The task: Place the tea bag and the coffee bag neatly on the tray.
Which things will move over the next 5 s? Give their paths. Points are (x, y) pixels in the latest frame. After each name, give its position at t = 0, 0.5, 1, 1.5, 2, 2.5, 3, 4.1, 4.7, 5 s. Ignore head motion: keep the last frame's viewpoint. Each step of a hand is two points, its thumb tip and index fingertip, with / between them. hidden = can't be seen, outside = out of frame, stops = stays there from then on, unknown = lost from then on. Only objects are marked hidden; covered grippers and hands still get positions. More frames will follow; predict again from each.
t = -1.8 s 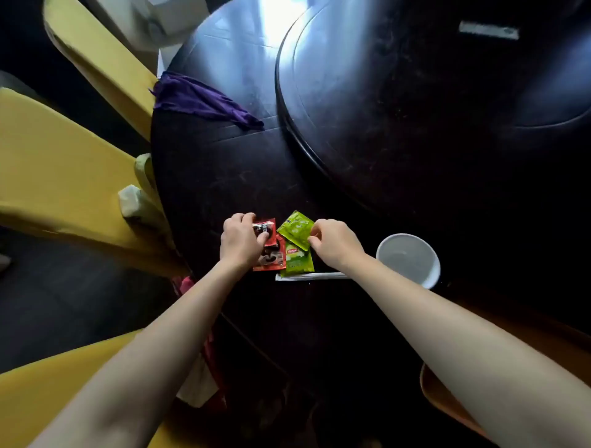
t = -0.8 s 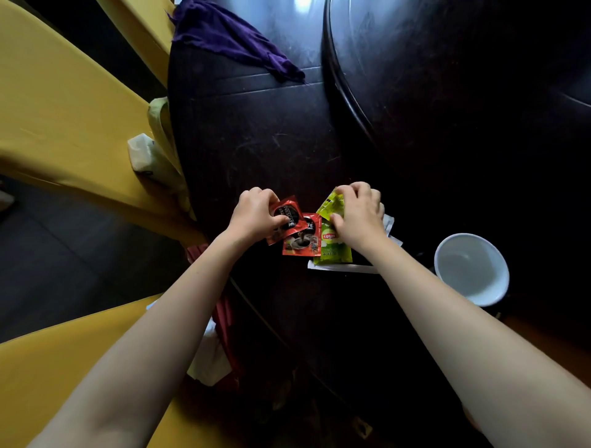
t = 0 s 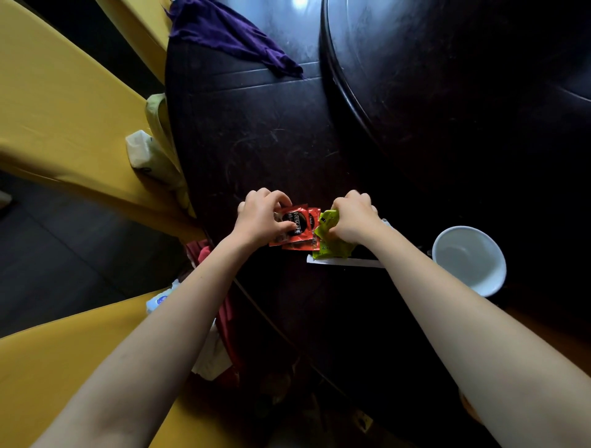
green Lipton tea bag: (330, 224) (338, 217) (417, 206) (569, 310) (574, 407) outside (544, 337) (537, 329) stops
green Lipton tea bag: (332, 246) (336, 241) (375, 216) (481, 312) outside (577, 369) (547, 373) outside (577, 357) (573, 356)
red Nescafe coffee sachet: (295, 224) (299, 228) (322, 217) (432, 279) (532, 355) (522, 351) (500, 354) (564, 357) (551, 374) (541, 372)
red Nescafe coffee sachet: (306, 240) (301, 249) (325, 246) (437, 336) (461, 358) (485, 380) (509, 402) (555, 406) (540, 407) (525, 404)
left hand: (297, 224)/(290, 203) (301, 230)/(297, 207) (329, 211)/(335, 183) (461, 290)/(454, 254) (551, 376)/(559, 361) (535, 349)/(535, 338) (506, 349)/(503, 330) (574, 359)/(567, 347) (550, 350)/(546, 345) (538, 346)/(536, 342)
right hand: (331, 225)/(333, 207) (345, 214)/(339, 211) (390, 202)/(399, 175) (551, 289)/(580, 296) (576, 404)/(575, 372) (572, 406)/outside (556, 330)/(590, 317) (564, 367)/(581, 344) (569, 347)/outside (567, 350)/outside

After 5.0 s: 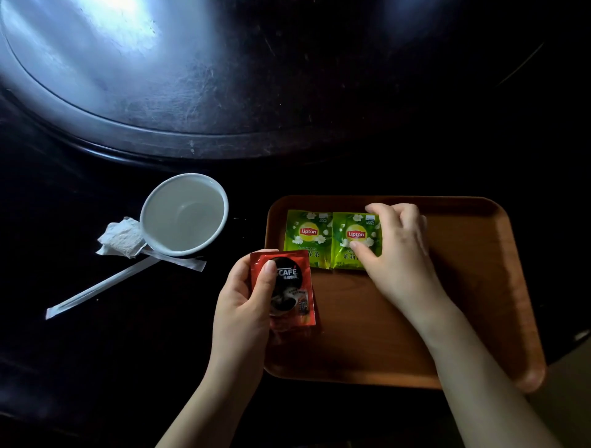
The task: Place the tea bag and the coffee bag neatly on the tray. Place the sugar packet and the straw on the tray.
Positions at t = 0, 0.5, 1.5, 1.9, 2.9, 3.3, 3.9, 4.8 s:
red Nescafe coffee sachet: (284, 288) (351, 271) (418, 250) (410, 247) (426, 236) (417, 236) (415, 238) (413, 245)
red Nescafe coffee sachet: (295, 333) (352, 318) (344, 288) (346, 286) (400, 279) (481, 245) (466, 246) (465, 245)
left hand: (275, 260)/(284, 255) (345, 260)/(346, 240) (339, 265)/(345, 237) (342, 260)/(352, 236) (402, 258)/(403, 229) (424, 260)/(427, 244) (428, 259)/(425, 250) (149, 279)/(150, 256)
right hand: (354, 238)/(370, 200) (348, 271)/(360, 250) (403, 256)/(422, 227) (394, 250)/(415, 224) (408, 283)/(416, 268) (501, 247)/(511, 232) (460, 259)/(477, 233) (225, 293)/(232, 280)

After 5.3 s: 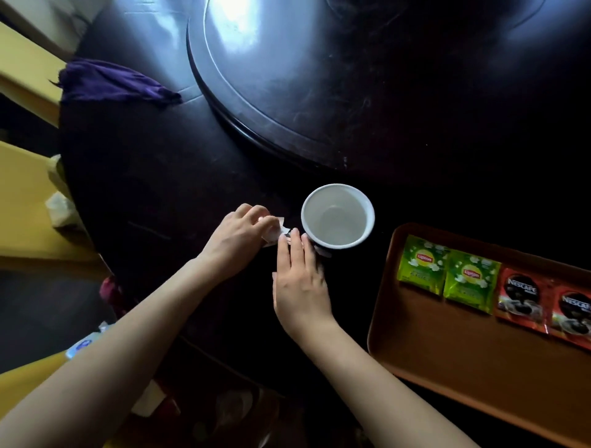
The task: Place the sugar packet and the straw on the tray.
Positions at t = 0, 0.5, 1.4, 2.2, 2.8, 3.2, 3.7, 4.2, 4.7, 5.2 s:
brown sugar packet: (274, 229) (271, 225) (237, 218) (487, 357) (509, 396) (450, 353) (412, 341) (441, 386) (441, 386) (425, 346)
brown sugar packet: (271, 237) (258, 233) (234, 224) (448, 319) (453, 324) (374, 296) (366, 303) (435, 342) (486, 359) (455, 354)
white paper-wrapped straw: (242, 250) (257, 254) (279, 263) (580, 290) (554, 298) (494, 295) (427, 286) (473, 280) (543, 288) (505, 318)
white paper-wrapped straw: (316, 248) (313, 268) (289, 251) (553, 288) (520, 298) (468, 307) (429, 296) (441, 283) (490, 300) (481, 324)
left hand: (272, 239)/(272, 226) (257, 245)/(262, 231) (230, 230)/(245, 212) (482, 370)/(490, 307) (473, 362)/(482, 331) (381, 288)/(397, 294) (377, 305)/(389, 300) (435, 374)/(443, 344) (487, 334)/(482, 321) (419, 365)/(427, 353)
right hand: (280, 284)/(287, 247) (277, 245)/(274, 245) (322, 291)/(310, 297) (531, 337)/(508, 360) (542, 349)/(508, 354) (458, 338)/(468, 335) (420, 325)/(430, 336) (440, 315)/(442, 322) (496, 341)/(492, 341) (463, 346)/(477, 362)

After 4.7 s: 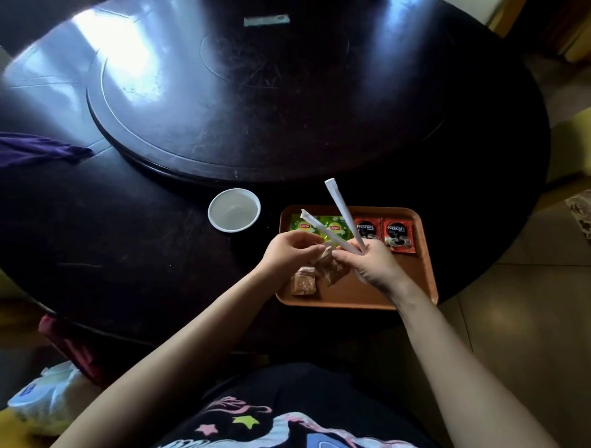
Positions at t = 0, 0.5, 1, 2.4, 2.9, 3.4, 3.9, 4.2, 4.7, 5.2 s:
brown sugar packet: (304, 282) (308, 277) (306, 277) hidden (336, 278) stops
brown sugar packet: (331, 265) (331, 278) (328, 277) (350, 280) stops
white paper-wrapped straw: (345, 214) (349, 245) (338, 244) (370, 265) (376, 270) (385, 270) stops
white paper-wrapped straw: (330, 233) (343, 250) (340, 240) (376, 272) (345, 268) (391, 256) (458, 275) (446, 292) (439, 299) (441, 298)
left hand: (325, 249)/(323, 244) (309, 292)/(314, 284) (314, 281)/(316, 262) (341, 249)/(344, 255) (304, 248)/(311, 246) (323, 237)/(334, 234) (343, 264)/(348, 264) (310, 264)/(308, 262) (281, 269)/(275, 256) (279, 271)/(276, 257)
right hand: (333, 252)/(334, 255) (335, 273)/(341, 277) (345, 261)/(348, 269) (393, 265)/(392, 268) (406, 264)/(407, 267) (360, 272)/(359, 272) (388, 280)/(387, 281) (402, 284)/(399, 286) (397, 281)/(394, 281) (397, 280)/(396, 281)

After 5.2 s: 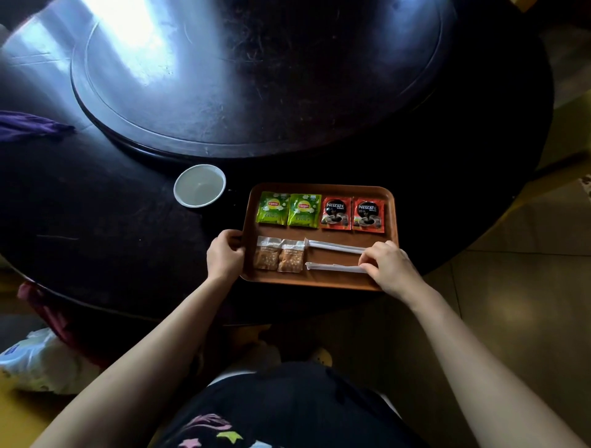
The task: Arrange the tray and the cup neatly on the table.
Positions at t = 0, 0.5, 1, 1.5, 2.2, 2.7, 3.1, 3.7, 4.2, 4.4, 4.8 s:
white paper-wrapped straw: (343, 268) (315, 110) stops
brown rectangular tray: (320, 236) (321, 236) (321, 236) (342, 218) (321, 103) (293, 52) (294, 87) (293, 105) (290, 99) (287, 95) (287, 95)
left hand: (241, 247)/(241, 234) (244, 245)/(240, 233) (245, 246)/(246, 232) (257, 227)/(258, 211) (227, 122)/(231, 108) (208, 66)/(210, 57) (225, 95)/(226, 86) (225, 104)/(231, 97) (200, 126)/(197, 110) (187, 142)/(181, 123) (178, 145)/(170, 125)
right hand: (360, 259)/(359, 261) (399, 245)/(405, 239) (399, 253)/(402, 247) (429, 242)/(432, 238) (418, 104)/(420, 96) (373, 50)/(376, 36) (355, 81)/(357, 79) (352, 104)/(352, 103) (332, 90)/(337, 85) (256, 140)/(255, 136) (226, 195)/(232, 200)

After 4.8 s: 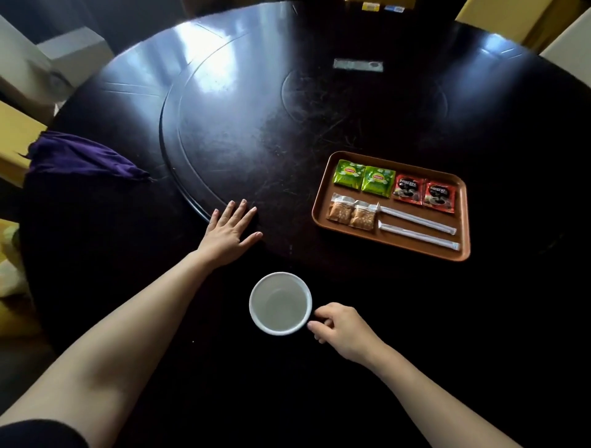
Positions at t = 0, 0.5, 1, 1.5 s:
dark cup with white inside: (281, 304) (297, 247) (286, 165) (281, 166)
right hand: (308, 322)/(312, 326) (332, 263)/(331, 257) (314, 179)/(314, 184) (308, 172)/(308, 172)

